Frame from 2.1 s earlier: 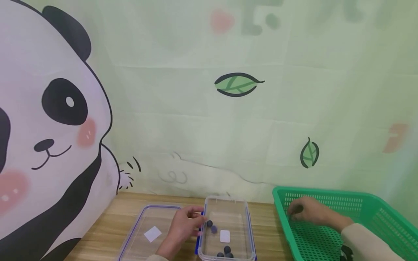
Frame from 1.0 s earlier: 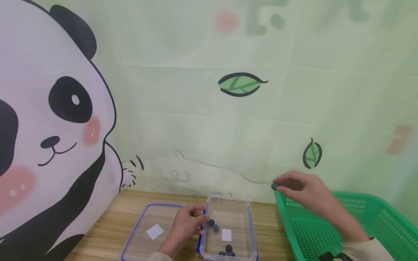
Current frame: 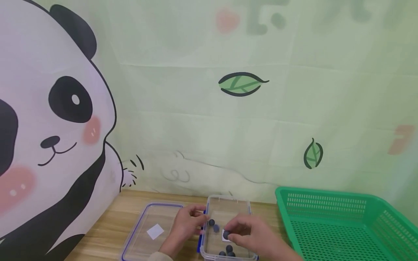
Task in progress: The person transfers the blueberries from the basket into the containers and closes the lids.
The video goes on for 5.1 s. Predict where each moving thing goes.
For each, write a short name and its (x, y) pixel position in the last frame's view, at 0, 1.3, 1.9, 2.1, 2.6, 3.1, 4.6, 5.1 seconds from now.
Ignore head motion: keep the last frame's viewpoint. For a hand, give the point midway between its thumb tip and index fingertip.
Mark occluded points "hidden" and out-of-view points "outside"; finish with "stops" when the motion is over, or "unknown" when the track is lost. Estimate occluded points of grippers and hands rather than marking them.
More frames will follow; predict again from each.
right hand: (222, 226) (223, 241) (227, 235) (228, 231) (251, 207) (275, 187) (282, 210) (282, 209)

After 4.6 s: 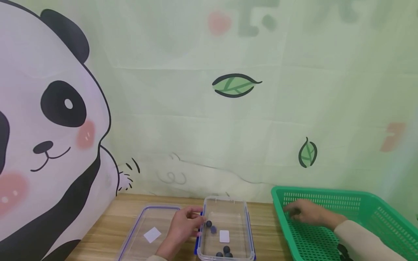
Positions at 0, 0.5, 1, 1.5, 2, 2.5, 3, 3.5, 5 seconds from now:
blueberry: hidden hidden hidden (291, 206) (282, 193) (249, 210) (227, 233) (223, 248) hidden
left hand: (203, 207) (203, 207) (203, 207) (203, 207) (203, 207) (203, 208) (203, 207) (202, 208) (171, 192)
right hand: (279, 210) (279, 209) (282, 216) (281, 201) (272, 189) (243, 204) (222, 226) (218, 239) (188, 215)

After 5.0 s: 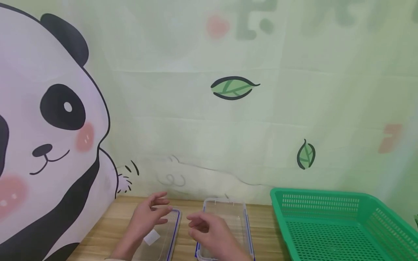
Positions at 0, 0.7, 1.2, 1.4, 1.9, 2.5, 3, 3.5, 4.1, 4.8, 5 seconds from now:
clear plastic lid with blue seal: (152, 238) (152, 238) (152, 238) (152, 239) (146, 240) (149, 224) (173, 215) (199, 211) (222, 209) (224, 200) (227, 193)
left hand: (171, 194) (137, 206) (137, 218) (137, 220) (132, 221) (134, 205) (154, 198) (176, 194) (195, 190) (196, 186) (197, 186)
right hand: (187, 218) (169, 214) (172, 220) (174, 223) (172, 224) (176, 209) (198, 199) (221, 195) (241, 194) stops

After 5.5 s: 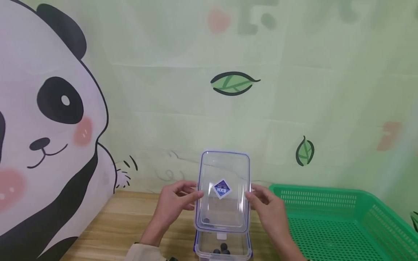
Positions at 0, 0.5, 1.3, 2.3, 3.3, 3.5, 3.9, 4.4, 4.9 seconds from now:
clear plastic lid with blue seal: (223, 191) (223, 209) (219, 218) (213, 221) stops
clear plastic container with blue latches: (223, 229) (223, 229) (219, 230) (213, 231) stops
left hand: (199, 184) (202, 201) (199, 209) (193, 212) stops
right hand: (242, 184) (238, 202) (234, 212) (230, 212) (232, 212) (232, 211) stops

